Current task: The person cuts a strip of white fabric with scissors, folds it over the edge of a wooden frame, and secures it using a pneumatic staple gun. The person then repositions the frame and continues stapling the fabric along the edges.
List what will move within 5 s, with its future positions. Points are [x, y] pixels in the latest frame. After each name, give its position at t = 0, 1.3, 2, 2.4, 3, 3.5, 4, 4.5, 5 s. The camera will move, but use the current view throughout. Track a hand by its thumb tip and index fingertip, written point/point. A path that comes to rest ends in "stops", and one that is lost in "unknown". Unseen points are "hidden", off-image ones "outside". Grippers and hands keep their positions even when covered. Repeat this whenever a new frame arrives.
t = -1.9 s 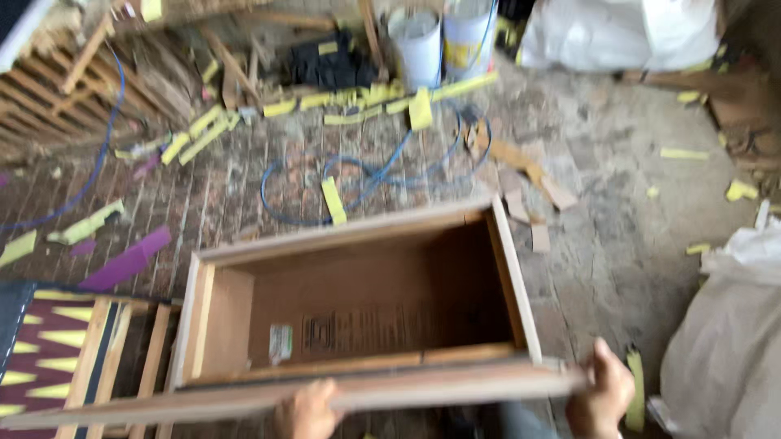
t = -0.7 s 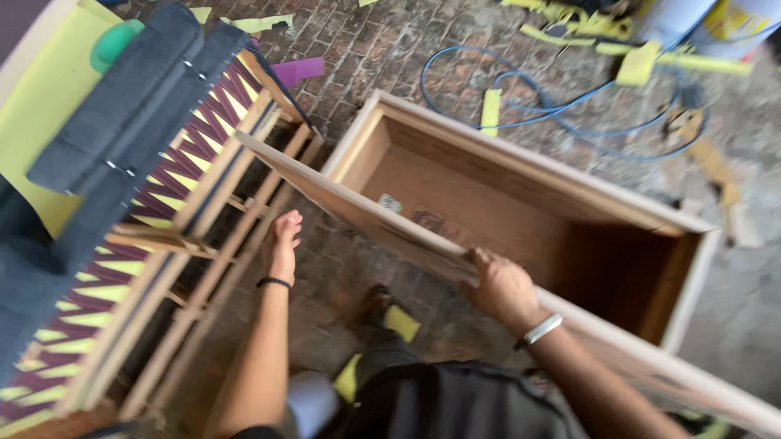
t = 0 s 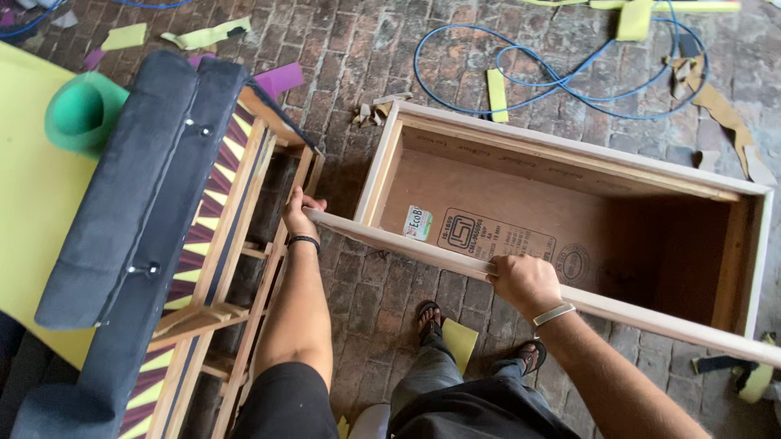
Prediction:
wooden box frame with tall side panel: [561, 238] [542, 242] [444, 207] [436, 183] [486, 207] [553, 250] [553, 250] hidden hidden
left hand: [292, 189]/[310, 201] [311, 227]/[321, 230] [291, 207]/[298, 207] [272, 125]/[280, 125] [321, 94]/[327, 98] outside outside outside outside
right hand: [488, 275]/[497, 271] [409, 280]/[410, 258] [342, 262]/[347, 253] [341, 270]/[337, 251] [343, 277]/[345, 273] [346, 157]/[361, 161] [374, 21]/[383, 36] outside outside

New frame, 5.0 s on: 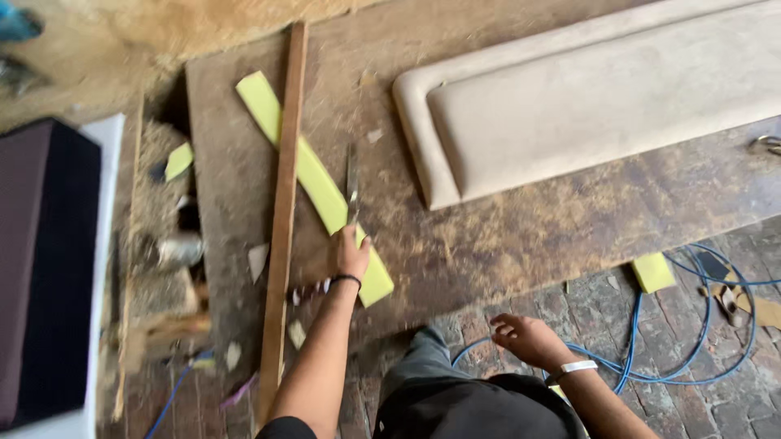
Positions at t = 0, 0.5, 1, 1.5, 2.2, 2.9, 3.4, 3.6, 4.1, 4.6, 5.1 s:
brass-handled scissors: [768, 144] [768, 144] [768, 144] outside [558, 243] [407, 344] [319, 261] [318, 220] [332, 189] [309, 184] [309, 184]
blue pneumatic staple gun: outside outside outside outside [780, 210] [514, 291] [342, 199] [325, 170] [293, 129] stops
long wooden batten: [283, 226] [283, 226] [283, 226] [283, 226] [283, 226] [283, 226] [283, 226] [283, 226] [283, 226] [271, 179] [232, 210]
flat metal blade: [351, 189] [362, 154] hidden hidden [352, 210] stops
blue air hose: [635, 348] [635, 348] [635, 348] [635, 348] [741, 297] [602, 328] [453, 288] [438, 265] [488, 249] [473, 252] [469, 258]
left hand: [369, 240]/[354, 229] [375, 204]/[356, 189] [643, 194]/[643, 186] [773, 203]/outside [550, 280]/[540, 286] [423, 387]/[421, 396] [327, 291]/[322, 296] [327, 243]/[324, 247] [345, 209]/[337, 211] [288, 227]/[265, 224] [260, 252]/[242, 257]
right hand: [497, 335]/[497, 322] [570, 280]/[572, 276] outside outside [705, 241]/[705, 239] [499, 291]/[490, 276] [369, 231]/[375, 221] [359, 204]/[363, 187] [406, 237]/[408, 220] [389, 235]/[390, 221] [377, 231]/[385, 214]

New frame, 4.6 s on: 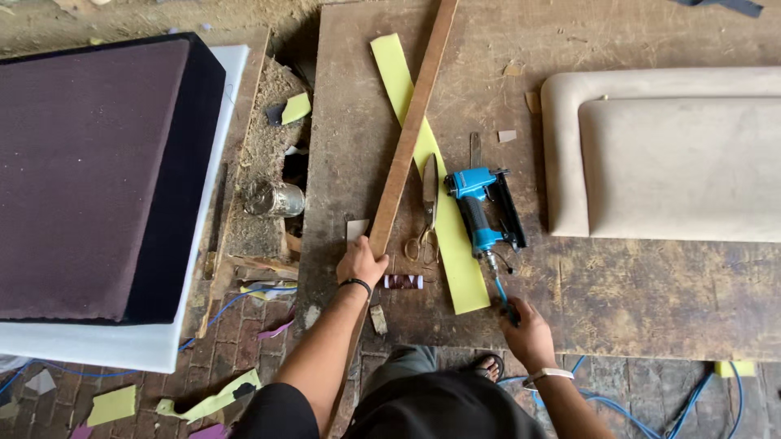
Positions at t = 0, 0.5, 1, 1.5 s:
brass-handled scissors: [428, 213] [428, 213] [431, 180] [408, 153]
long wooden batten: [393, 195] [335, 209] [344, 162] [344, 162]
blue air hose: [610, 402] [602, 408] [623, 390] [647, 367]
left hand: [387, 253]/[364, 238] [347, 265]/[327, 261] [435, 204]/[416, 179] [423, 177]/[416, 165]
right hand: [501, 317]/[506, 297] [487, 304]/[504, 285] [508, 242]/[510, 240] [522, 246]/[525, 242]

